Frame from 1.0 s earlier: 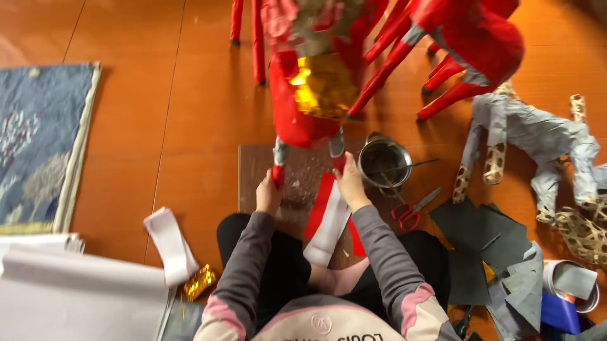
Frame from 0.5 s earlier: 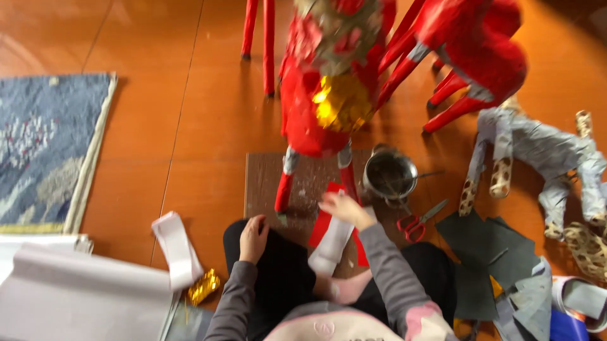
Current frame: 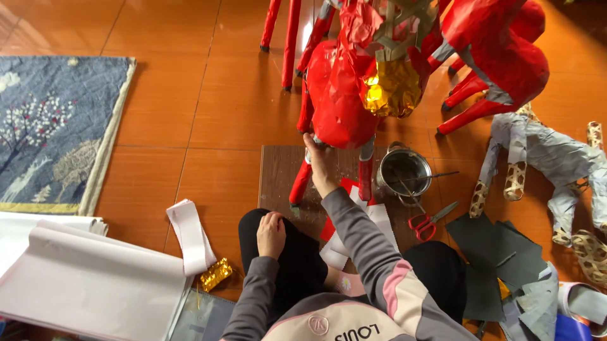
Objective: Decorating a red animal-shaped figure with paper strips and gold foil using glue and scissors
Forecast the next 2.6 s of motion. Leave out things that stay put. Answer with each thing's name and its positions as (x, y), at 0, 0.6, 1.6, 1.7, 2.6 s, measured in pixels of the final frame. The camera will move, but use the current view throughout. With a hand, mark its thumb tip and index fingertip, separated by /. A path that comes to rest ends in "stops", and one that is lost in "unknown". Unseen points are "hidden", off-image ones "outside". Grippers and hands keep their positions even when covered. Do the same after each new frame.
red paper horse figure with woven bamboo neck and gold foil: (343, 87) (292, 116) (292, 161) (293, 161) (330, 137)
left hand: (282, 219)/(282, 216) (279, 208)/(268, 198) (309, 233)/(305, 228) (311, 238)/(309, 240) (332, 239)/(332, 240)
right hand: (305, 132)/(313, 136) (353, 125)/(360, 110) (351, 143)/(350, 118) (354, 144)/(355, 117) (412, 192)/(410, 186)

